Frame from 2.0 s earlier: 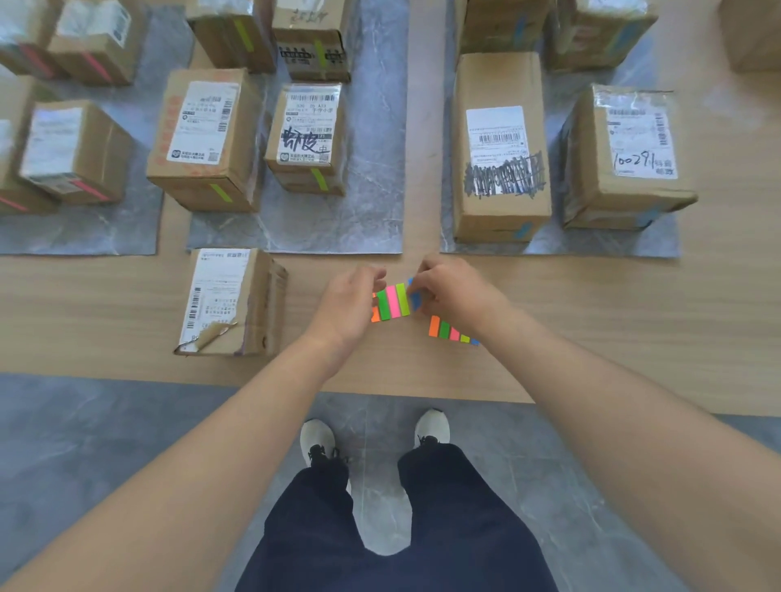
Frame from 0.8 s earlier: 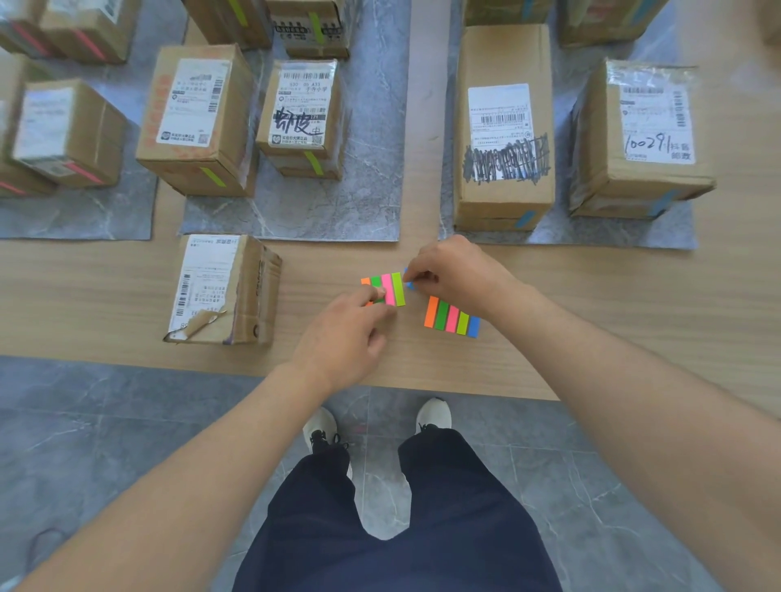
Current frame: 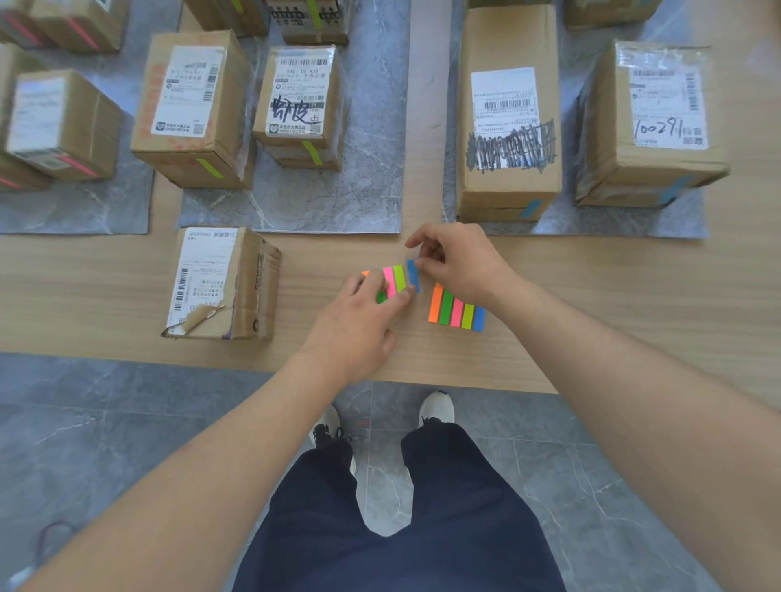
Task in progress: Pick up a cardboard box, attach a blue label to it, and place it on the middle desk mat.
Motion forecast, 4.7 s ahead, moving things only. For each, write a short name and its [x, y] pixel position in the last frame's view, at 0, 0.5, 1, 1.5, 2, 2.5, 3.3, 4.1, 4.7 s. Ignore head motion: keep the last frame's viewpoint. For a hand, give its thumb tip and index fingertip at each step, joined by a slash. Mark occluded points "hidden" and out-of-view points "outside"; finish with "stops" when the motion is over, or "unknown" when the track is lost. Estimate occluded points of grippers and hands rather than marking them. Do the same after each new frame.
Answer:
cardboard box with torn corner: [220, 284] [220, 284] [220, 284] [220, 284] [220, 284] [217, 284] [196, 293] [54, 195] outside
blue sticky label: [412, 269] [416, 230] [332, 282] [208, 365] [227, 352] [237, 333] [209, 345] [97, 445] [659, 107]
left hand: [384, 328]/[408, 285] [390, 294]/[398, 272] [329, 291]/[324, 296] [197, 360]/[188, 374] [212, 346]/[219, 358] [195, 342]/[200, 353] [98, 319]/[147, 310] unknown
right hand: [426, 259]/[411, 250] [426, 241]/[423, 224] [349, 306]/[344, 304] [259, 384]/[239, 345] [238, 347]/[227, 328] [238, 333]/[228, 332] [198, 306]/[200, 315] unknown

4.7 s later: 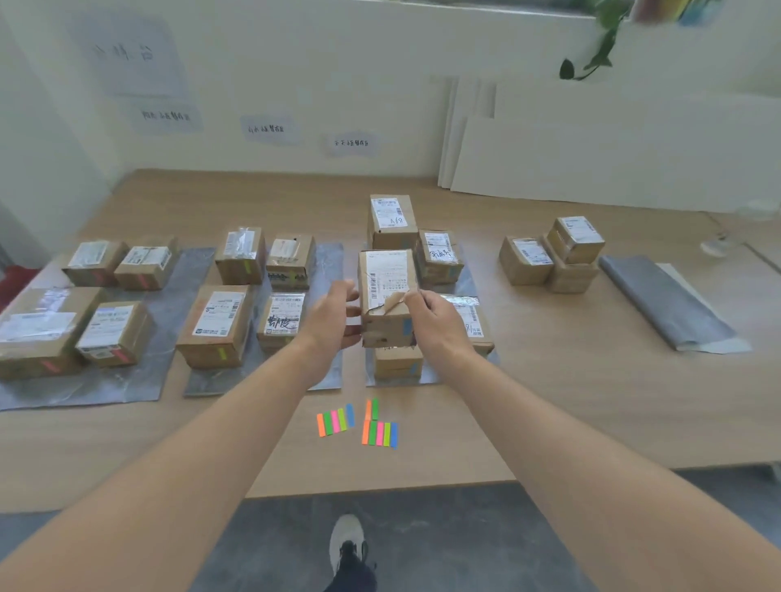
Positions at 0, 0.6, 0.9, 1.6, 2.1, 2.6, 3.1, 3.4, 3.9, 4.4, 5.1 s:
cardboard box with torn corner: [388, 297] [393, 280] [390, 285] stops
blue sticky label: [408, 328] [405, 305] stops
left hand: [352, 283]/[372, 296] [372, 268]/[385, 273] [371, 275]/[384, 280] [360, 239]/[365, 241] [423, 226]/[426, 230] [539, 243]/[535, 245] [533, 233]/[534, 238] [531, 235]/[531, 242] [527, 232]/[525, 238] [530, 239]/[523, 247] [518, 238]/[522, 251]
right hand: [410, 292]/[394, 305] [407, 275]/[397, 285] [407, 280]/[404, 287] [411, 249]/[413, 258] [496, 248]/[485, 258] [610, 264]/[590, 268] [588, 263]/[575, 266] [588, 262]/[577, 262] [571, 253]/[563, 254] [552, 250]/[547, 252] [550, 254]/[550, 264]

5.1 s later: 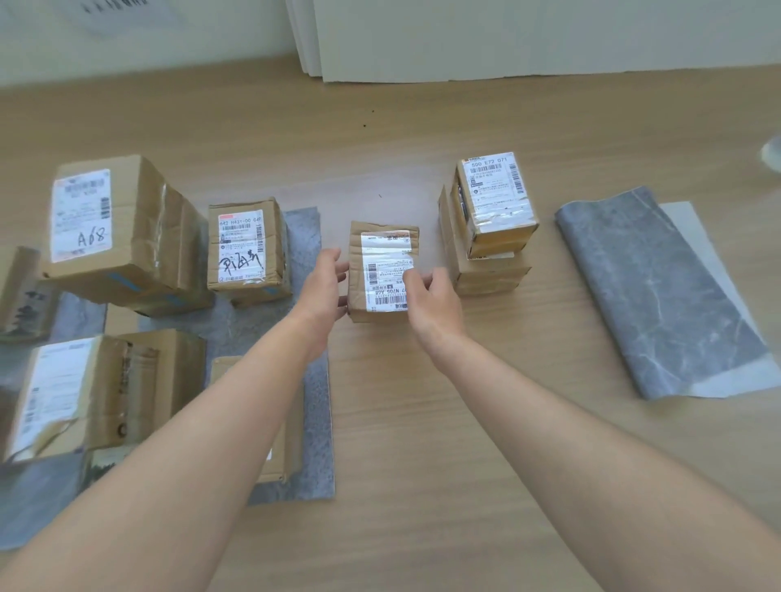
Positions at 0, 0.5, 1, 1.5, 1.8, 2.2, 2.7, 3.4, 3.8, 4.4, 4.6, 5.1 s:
ribbed cardboard box: [383, 271] [323, 235] outside hidden hidden hidden hidden outside outside outside outside outside
left hand: [338, 250]/[364, 264] [179, 217]/[257, 231] unknown
right hand: [411, 272]/[415, 289] [352, 253]/[345, 300] unknown

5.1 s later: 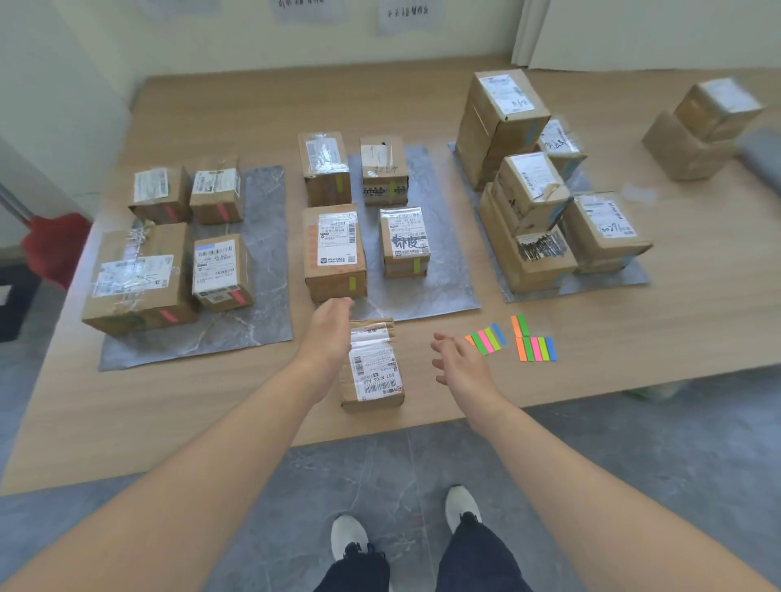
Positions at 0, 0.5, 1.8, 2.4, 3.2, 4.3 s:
blue sticky label: [499, 334] [499, 334] [499, 334] [499, 332] [500, 337] [510, 301]
left hand: [345, 300]/[360, 304] [442, 296]/[452, 306] [487, 359]/[488, 348] [484, 366]/[488, 352] [482, 363]/[492, 339] [498, 350]/[502, 332]
right hand: [442, 343]/[431, 337] [498, 322]/[489, 314] [504, 340]/[501, 330] [502, 330]/[496, 330] [508, 344]/[501, 335] [513, 303]/[517, 298]

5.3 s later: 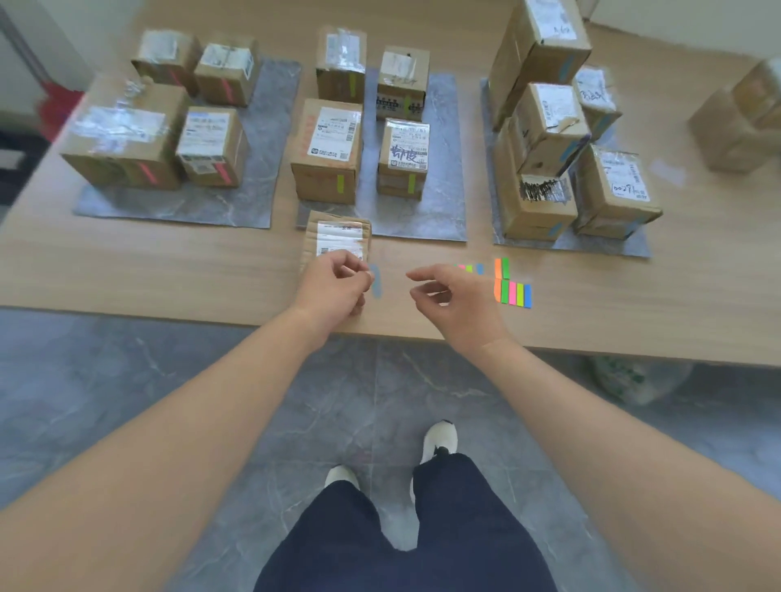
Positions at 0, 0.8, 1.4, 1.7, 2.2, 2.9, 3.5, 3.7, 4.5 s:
ribbed cardboard box: [337, 248] [337, 248] [337, 248] [337, 248] [337, 248] [407, 188] [650, 63] [722, 48] [694, 38]
blue sticky label: [376, 282] [347, 306] [347, 308] [347, 305] [347, 299] [426, 232] [716, 115] outside [723, 70]
left hand: [369, 275]/[366, 275] [341, 301]/[345, 304] [341, 303]/[343, 306] [298, 299]/[304, 307] [284, 262]/[315, 269] [346, 171]/[377, 183] outside/[660, 41] outside/[747, 27] outside/[709, 18]
right hand: [421, 293]/[412, 279] [369, 303]/[362, 296] [358, 310]/[362, 299] [362, 304]/[358, 292] [365, 262]/[376, 251] [448, 186]/[425, 208] [775, 34]/[705, 94] outside/[780, 72] [774, 23]/[730, 47]

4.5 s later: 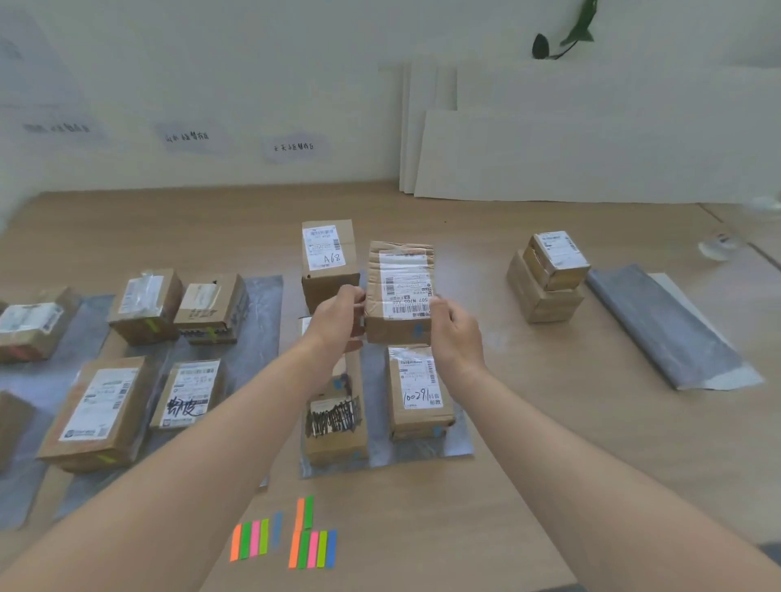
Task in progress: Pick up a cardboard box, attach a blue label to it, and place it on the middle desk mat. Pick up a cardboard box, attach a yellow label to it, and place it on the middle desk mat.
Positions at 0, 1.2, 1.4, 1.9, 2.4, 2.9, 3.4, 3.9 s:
ribbed cardboard box: [399, 292] [399, 266] stops
blue sticky label: [419, 328] [415, 291] stops
left hand: [355, 290]/[378, 299] [388, 265]/[402, 266] [387, 266]/[401, 265] [388, 254]/[386, 254] [428, 248]/[416, 250] [487, 255]/[479, 257] [540, 257]/[534, 259] [558, 260]/[555, 263]
right hand: [434, 298]/[415, 311] [427, 266]/[412, 270] [428, 265]/[413, 266] [449, 249]/[440, 251] [494, 249]/[480, 246] [554, 258]/[539, 256] [607, 254]/[588, 251] [602, 256]/[591, 253]

